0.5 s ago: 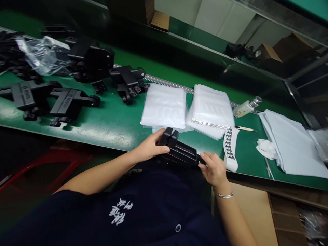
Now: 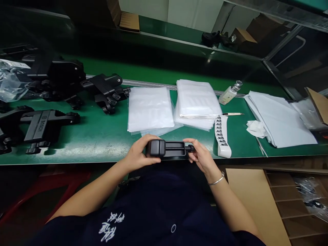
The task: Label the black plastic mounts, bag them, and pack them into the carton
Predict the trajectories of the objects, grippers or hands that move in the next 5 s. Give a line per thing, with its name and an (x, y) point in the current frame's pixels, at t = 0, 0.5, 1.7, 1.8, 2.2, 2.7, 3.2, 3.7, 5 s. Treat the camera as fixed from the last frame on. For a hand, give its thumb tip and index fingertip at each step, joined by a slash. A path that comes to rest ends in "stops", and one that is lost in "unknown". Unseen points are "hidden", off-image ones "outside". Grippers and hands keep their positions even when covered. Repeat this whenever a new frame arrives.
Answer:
black plastic mount: (168, 149) (167, 145) (171, 140) (172, 140) (175, 141) (173, 140) (172, 137) (176, 134) (186, 144)
left hand: (161, 159)/(159, 139) (160, 142)/(158, 132) (158, 128)/(162, 127) (160, 132)/(162, 127) (168, 141)/(167, 127) (165, 136)/(166, 130) (161, 130)/(171, 137) (162, 124)/(170, 126) (172, 137)/(176, 140)
right hand: (193, 140)/(184, 142) (195, 143)/(188, 140) (189, 140)/(188, 139) (191, 138)/(188, 140) (188, 138)/(186, 138) (192, 137)/(186, 139) (180, 146)/(182, 131) (192, 151)/(191, 139) (207, 144)/(199, 144)

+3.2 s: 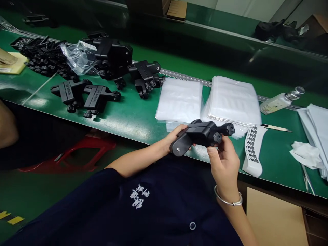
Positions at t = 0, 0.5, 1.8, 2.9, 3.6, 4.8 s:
black plastic mount: (199, 135) (204, 133) (213, 147) (182, 128) (193, 132) (193, 138)
white label strip: (253, 149) (253, 149) (253, 149) (253, 150) (256, 142) (255, 151)
small label sticker: hidden hidden hidden hidden (258, 161) (291, 145)
left hand: (188, 126)/(196, 135) (192, 119)/(198, 124) (199, 135)/(202, 140) (186, 117)/(181, 111) (257, 159)/(255, 158) (188, 129)/(193, 123)
right hand: (208, 147)/(214, 132) (219, 157)/(220, 143) (240, 154)/(227, 151) (264, 161)/(259, 157) (264, 165)/(257, 161) (271, 150)/(284, 147)

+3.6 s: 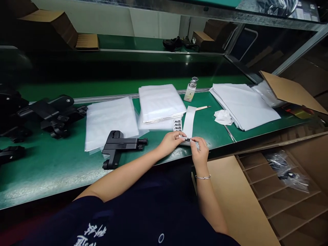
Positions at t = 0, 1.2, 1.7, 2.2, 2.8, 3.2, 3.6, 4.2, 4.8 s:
black plastic mount: (120, 146) (127, 150) (126, 150) (125, 151) (124, 151) (124, 151) (128, 150) (130, 144) (145, 141)
white label strip: (187, 125) (191, 132) stops
small label sticker: (188, 139) (200, 117) (131, 150) (131, 150) (130, 150) (123, 151) (128, 150) (134, 148) hidden
left hand: (185, 139)/(186, 138) (121, 144)/(127, 136) (122, 147)/(129, 140) (121, 147)/(129, 140) (124, 159)/(132, 155) (115, 166)/(127, 155) (130, 161)/(139, 153) (102, 144)/(108, 145) (112, 138)/(111, 140)
right hand: (191, 141)/(189, 140) (192, 127)/(200, 120) (134, 144)/(136, 149) (134, 144)/(137, 149) (133, 146)/(136, 151) (144, 148)/(142, 138) (144, 149)/(143, 138) (146, 151)/(136, 149) (157, 144)/(154, 137)

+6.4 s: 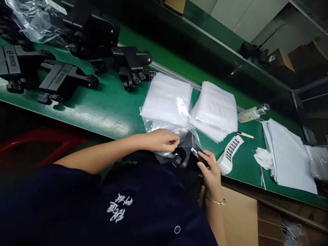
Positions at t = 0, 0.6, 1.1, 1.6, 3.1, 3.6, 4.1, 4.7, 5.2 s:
black plastic mount: (189, 150) (168, 138) (174, 160) (210, 183) hidden hidden hidden hidden hidden
black plastic mount: (64, 79) (64, 79) (64, 79) (64, 79) (64, 79) (64, 72) (173, 132) (186, 146) (193, 153)
clear plastic bag: (172, 133) (176, 141) (175, 164) (212, 179) hidden hidden hidden hidden hidden
left hand: (172, 147)/(171, 149) (208, 188)/(211, 183) (178, 166)/(186, 160) (199, 180)/(219, 146) (117, 75)/(117, 68) (75, 74)/(57, 66) (177, 144)/(178, 134) (186, 145)/(182, 133) (182, 158)/(191, 144)
right hand: (198, 162)/(196, 153) (175, 147)/(176, 135) (181, 172)/(179, 160) (211, 182)/(213, 167) unknown

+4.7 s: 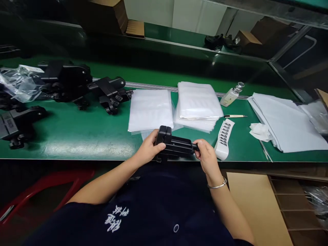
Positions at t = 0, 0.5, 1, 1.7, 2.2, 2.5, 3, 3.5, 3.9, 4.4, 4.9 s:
black plastic mount: (173, 145) (181, 149) (177, 150) (174, 150) (171, 158) (166, 143) (174, 141) (171, 137) (169, 138) (160, 128) (183, 142)
left hand: (167, 144)/(166, 135) (170, 157)/(175, 141) (167, 155)/(167, 138) (163, 159)/(170, 147) (162, 171)/(165, 151) (155, 140)/(156, 129) (164, 140)/(163, 126) (160, 131)/(163, 124) (156, 129)/(161, 125) (142, 115)/(154, 120) (174, 147)/(176, 122)
right hand: (200, 142)/(192, 146) (202, 152)/(204, 144) (202, 159)/(199, 152) (197, 152)/(196, 147) (190, 148)/(186, 151) (193, 147)/(189, 144) (194, 140)/(191, 145) (191, 140)/(188, 142) (190, 140)/(187, 139) (170, 159)/(166, 147) (198, 138)/(191, 136)

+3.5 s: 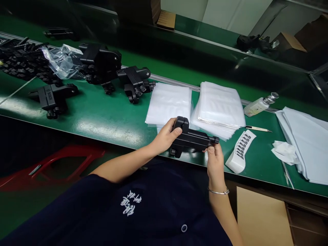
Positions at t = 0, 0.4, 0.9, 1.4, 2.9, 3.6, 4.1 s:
black plastic mount: (190, 138) (188, 139) (180, 127) (202, 146) (180, 148) (182, 136) (185, 137)
white label strip: (240, 151) (240, 151) (240, 151) (240, 151) (240, 151) (245, 152) (251, 151)
left hand: (183, 130)/(183, 123) (178, 127)/(181, 123) (164, 110)/(174, 117) (196, 150)/(198, 124) (183, 127)/(192, 134) (186, 124)/(184, 115) (245, 159)/(247, 157)
right hand: (209, 145)/(204, 146) (208, 145)/(203, 142) (185, 160)/(183, 147) (218, 144)/(209, 140) (183, 157)/(191, 147) (248, 158)/(246, 152) (253, 163)/(248, 159)

